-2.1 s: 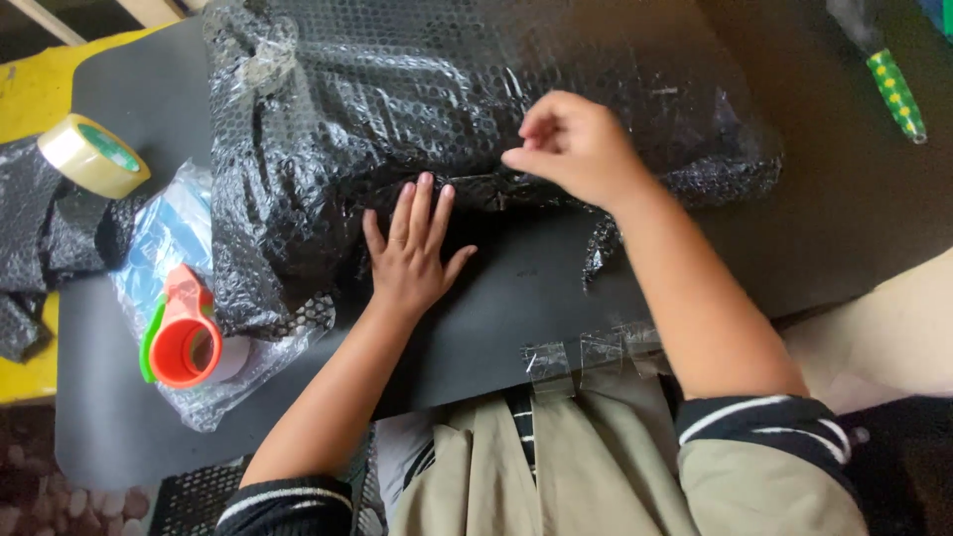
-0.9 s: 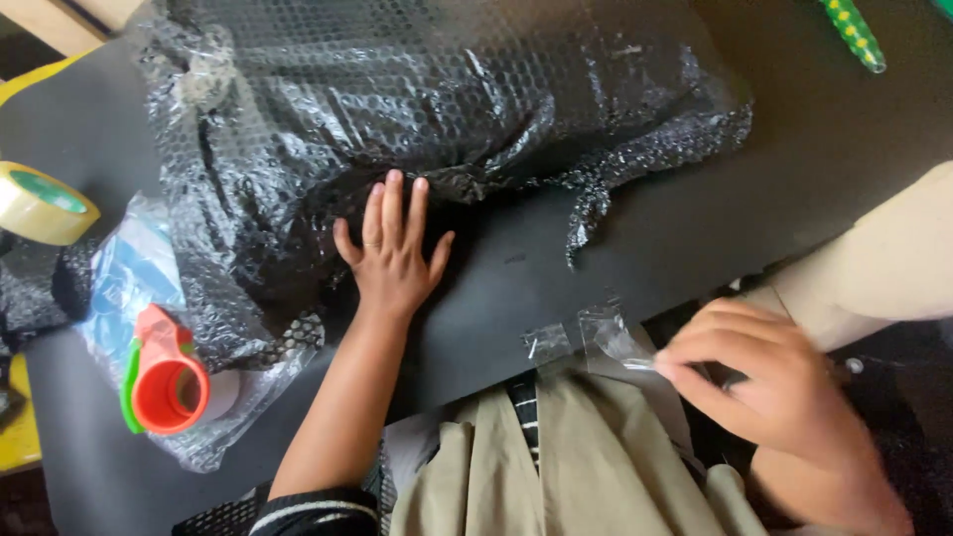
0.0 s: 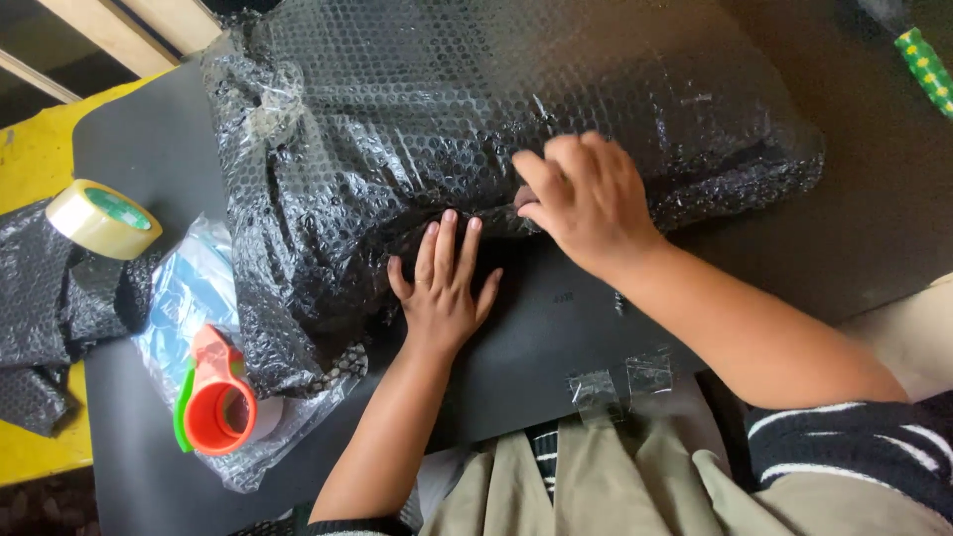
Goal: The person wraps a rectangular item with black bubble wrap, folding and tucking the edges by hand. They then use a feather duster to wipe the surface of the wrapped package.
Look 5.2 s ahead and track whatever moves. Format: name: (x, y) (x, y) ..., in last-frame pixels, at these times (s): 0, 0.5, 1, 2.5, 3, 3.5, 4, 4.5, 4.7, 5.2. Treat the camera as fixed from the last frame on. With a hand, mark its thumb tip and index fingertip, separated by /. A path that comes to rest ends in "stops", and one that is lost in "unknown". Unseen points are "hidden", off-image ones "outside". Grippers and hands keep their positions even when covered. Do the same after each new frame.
black bubble-wrapped package: (491, 127) (500, 124) (520, 117) (514, 121) (507, 130) (505, 136) (506, 148) (500, 152) (499, 160) (503, 166)
left hand: (498, 269)/(481, 224) (493, 269)/(481, 227) (303, 317)/(243, 291) (405, 380)/(413, 357) (389, 359)/(411, 340) (392, 355)/(408, 341) (390, 354)/(398, 338) (401, 343)/(357, 331) (370, 328)/(344, 331) (349, 337)/(345, 331)
right hand: (522, 201)/(522, 158) (511, 219)/(504, 188) (546, 222)/(530, 200) (443, 362)/(463, 369) (427, 355)/(447, 360) (431, 354)/(424, 355) (395, 329)/(400, 336) (398, 313)/(417, 331) (399, 308)/(422, 329) (684, 288)/(692, 282)

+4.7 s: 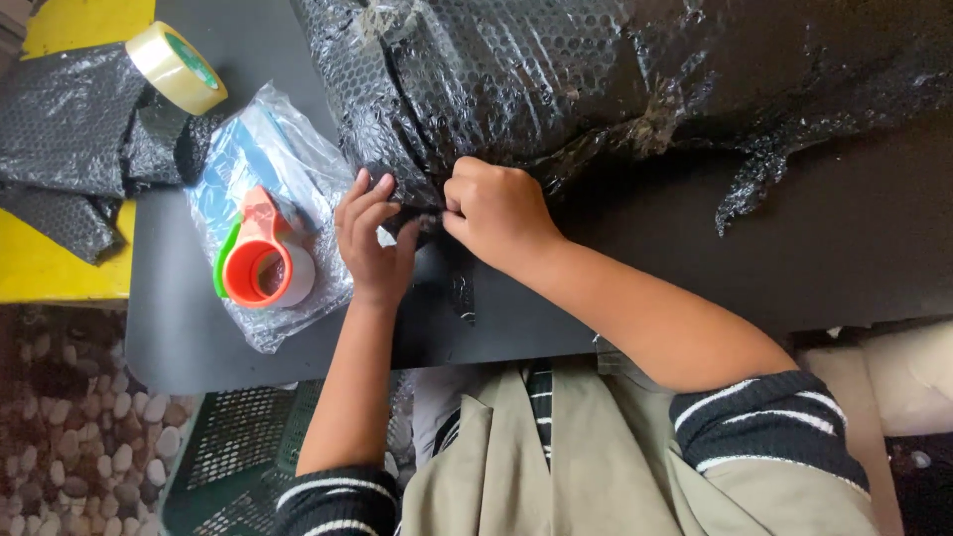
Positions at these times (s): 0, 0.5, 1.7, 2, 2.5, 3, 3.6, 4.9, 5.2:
black bubble-wrapped package: (596, 60) (595, 70) (587, 61) (581, 53) (581, 36) (593, 37) (605, 35) (593, 25) (594, 35)
clear tape strip: (681, 335) (681, 335) (501, 262) (450, 242) (434, 222) (445, 218) (441, 226) hidden hidden
left hand: (420, 214)/(396, 209) (396, 221)/(397, 209) (397, 219)/(395, 209) (406, 215)/(394, 207) (405, 213)/(395, 207) (405, 219)/(395, 211) (409, 218)/(398, 211) (411, 208)/(328, 161) (418, 180)/(413, 187)
right hand: (454, 199)/(473, 222) (747, 236)/(757, 231) (575, 367)/(593, 372) (452, 256)/(470, 251) (447, 214)/(458, 214) (462, 212)/(476, 220) (449, 227)/(448, 201) (882, 252)/(899, 242) (862, 254)/(867, 249)

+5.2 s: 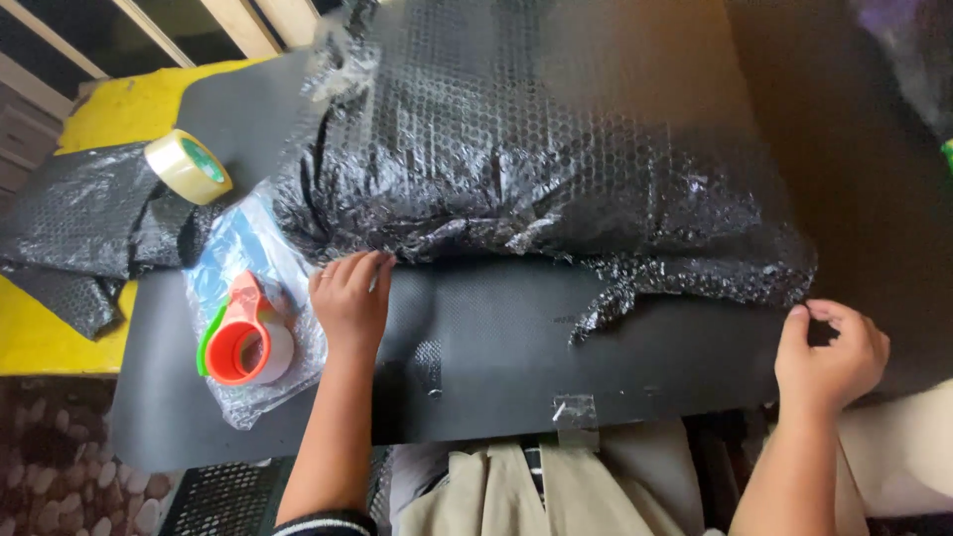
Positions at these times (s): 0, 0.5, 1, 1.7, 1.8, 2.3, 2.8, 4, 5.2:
black bubble-wrapped package: (536, 131) (533, 137) (530, 138) (533, 128) (520, 126) (507, 124) (508, 123) (522, 125) (516, 121)
left hand: (388, 255)/(383, 261) (393, 256)/(389, 261) (405, 241)/(379, 221) (611, 310)/(622, 287) (648, 321)/(677, 295) (655, 298)/(678, 257) (629, 299)/(649, 291) (664, 234)/(664, 233) (584, 239)/(591, 239)
right hand: (809, 313)/(811, 308) (783, 317)/(807, 299) (776, 318)/(806, 292) (742, 297)/(802, 282) (778, 262)/(858, 251) (712, 253)/(732, 255) (713, 275)/(703, 268) (680, 267)/(672, 268) (681, 247)/(670, 238)

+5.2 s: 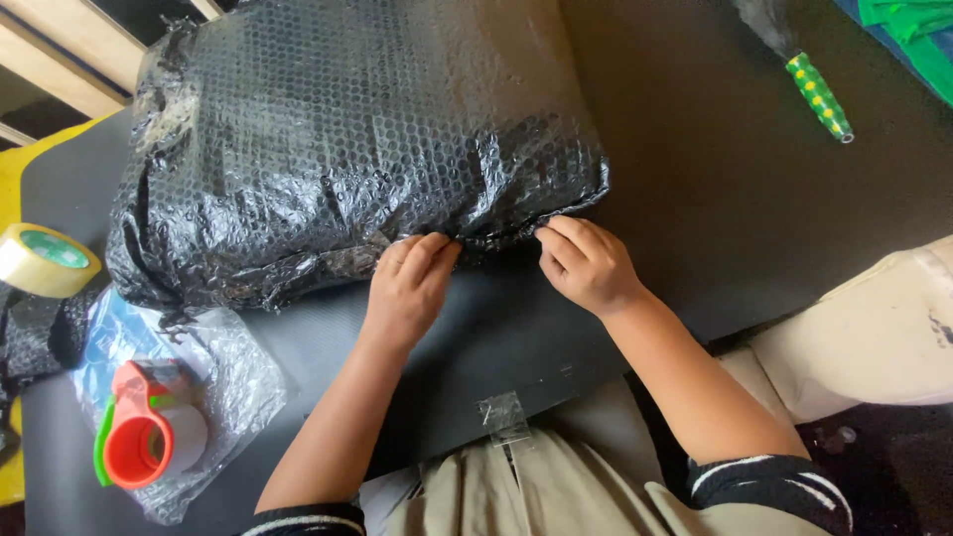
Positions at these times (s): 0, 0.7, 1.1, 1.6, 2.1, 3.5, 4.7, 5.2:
left hand: (448, 252)/(457, 249) (483, 268)/(488, 255) (489, 268)/(492, 260) (516, 249)/(487, 219) (517, 224)/(497, 196) (518, 230)/(520, 230) (524, 222)/(513, 223) (527, 219)/(516, 219)
right hand: (549, 239)/(537, 232) (545, 240)/(539, 233) (543, 238)/(540, 240) (537, 223)/(547, 229) (674, 258)/(683, 254) (546, 223)/(544, 218) (538, 232)/(542, 219) (548, 212)/(559, 217)

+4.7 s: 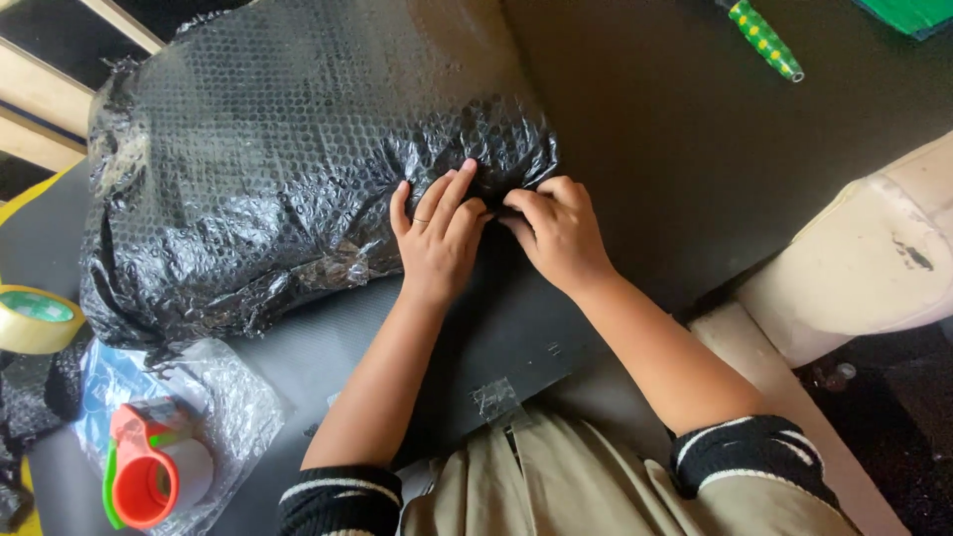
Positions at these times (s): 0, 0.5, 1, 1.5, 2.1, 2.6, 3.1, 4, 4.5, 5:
left hand: (491, 207)/(480, 209) (493, 203)/(482, 205) (482, 234)/(488, 232) (470, 216)/(482, 211) (476, 210)/(485, 203) (473, 213)/(480, 211) (489, 222)/(494, 229) (495, 219)/(495, 213) (495, 219)/(489, 218) (492, 205)/(483, 212)
right hand: (508, 215)/(508, 201) (514, 193)/(524, 196) (516, 197)/(562, 164) (507, 212)/(560, 178) (519, 418)/(513, 418) (561, 223)/(557, 193) (527, 180)/(528, 181) (515, 246)/(536, 223) (516, 210)/(522, 212) (519, 213)/(568, 204)

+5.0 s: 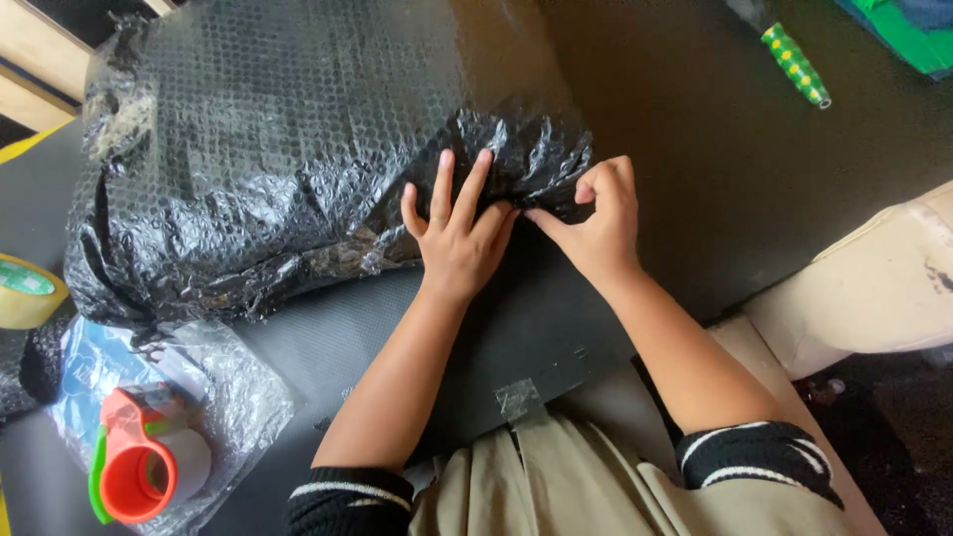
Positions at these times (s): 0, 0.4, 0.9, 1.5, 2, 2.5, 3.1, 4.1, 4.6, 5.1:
black bubble-wrapped package: (325, 134) (331, 153) (319, 161) (314, 134) (315, 135) (318, 137) (320, 132) (324, 125) (334, 116) (342, 114)
clear tape strip: (520, 402) (520, 402) (515, 398) (572, 232) (531, 210) (528, 195) (523, 191) hidden hidden hidden
left hand: (514, 201)/(504, 208) (518, 194)/(500, 211) (517, 193)/(503, 207) (513, 198)/(501, 204) (514, 198)/(504, 203) (514, 196)/(506, 202) (519, 196)/(498, 203) (518, 207)/(519, 176) (219, 206)/(191, 168) (85, 262)/(93, 254)
right hand: (539, 212)/(593, 206) (563, 396)/(542, 381) (527, 389)/(533, 392) (597, 245)/(594, 231) (544, 214)/(538, 203) (537, 202)/(533, 190) (524, 191)/(536, 175) (535, 206)/(534, 177) (632, 149)/(607, 128) (592, 178)/(580, 95)

